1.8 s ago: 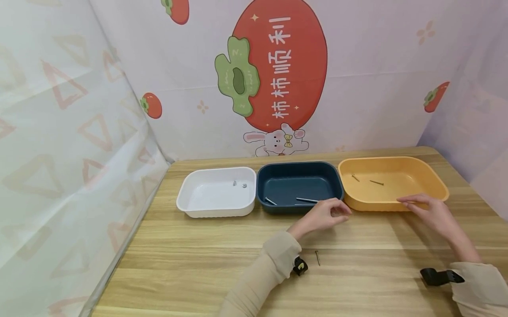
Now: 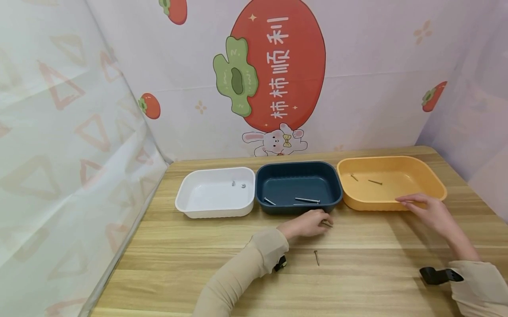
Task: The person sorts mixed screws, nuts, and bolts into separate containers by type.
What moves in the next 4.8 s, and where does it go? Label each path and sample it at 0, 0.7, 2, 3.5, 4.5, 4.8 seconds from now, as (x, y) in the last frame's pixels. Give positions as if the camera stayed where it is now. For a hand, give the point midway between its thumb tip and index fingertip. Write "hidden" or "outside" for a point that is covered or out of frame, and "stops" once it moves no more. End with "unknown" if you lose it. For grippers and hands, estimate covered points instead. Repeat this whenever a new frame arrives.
short brass-colored screw: (327, 225) (327, 231) (331, 228) (358, 213) (359, 200) (359, 195)
left hand: (331, 229) (328, 233) (334, 227) (360, 214) (364, 201) (363, 198)

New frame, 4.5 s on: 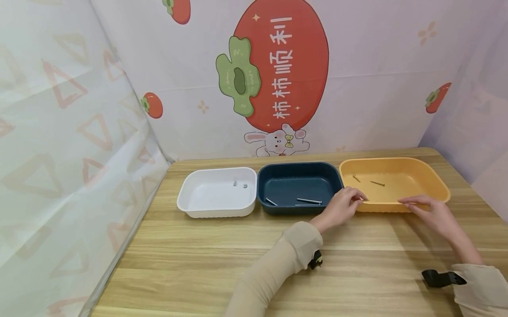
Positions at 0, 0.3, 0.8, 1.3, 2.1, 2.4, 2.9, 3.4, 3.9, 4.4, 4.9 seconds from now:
short brass-colored screw: (361, 201) (361, 197) (361, 193) (363, 178) stops
left hand: (366, 202) (366, 199) (367, 196) (364, 201) (352, 214) (347, 221) (336, 230) (329, 241) (323, 250) (321, 256) (320, 259)

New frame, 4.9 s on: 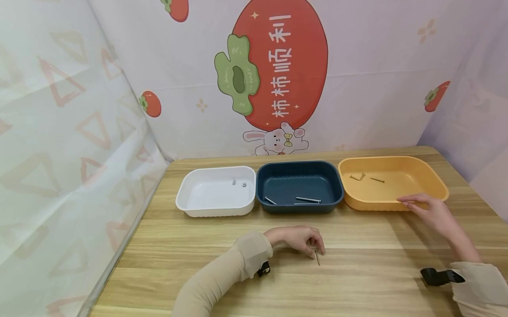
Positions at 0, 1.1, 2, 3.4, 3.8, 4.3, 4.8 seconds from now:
long dark screw: (317, 258) (318, 259) (321, 260) (335, 235) (347, 231) (360, 222) (365, 209)
left hand: (319, 258) (319, 258) (320, 258) (334, 238) (346, 233) (360, 225) (363, 211)

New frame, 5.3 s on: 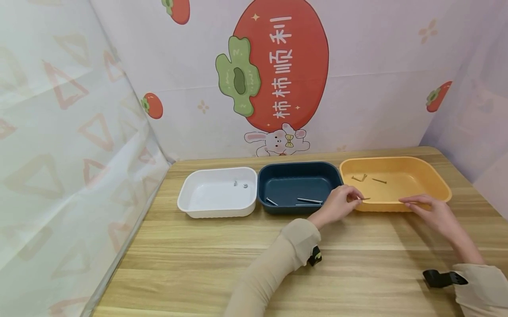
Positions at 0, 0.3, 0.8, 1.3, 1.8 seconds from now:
long dark screw: (365, 199) (365, 196) (364, 194) (356, 177) (356, 177)

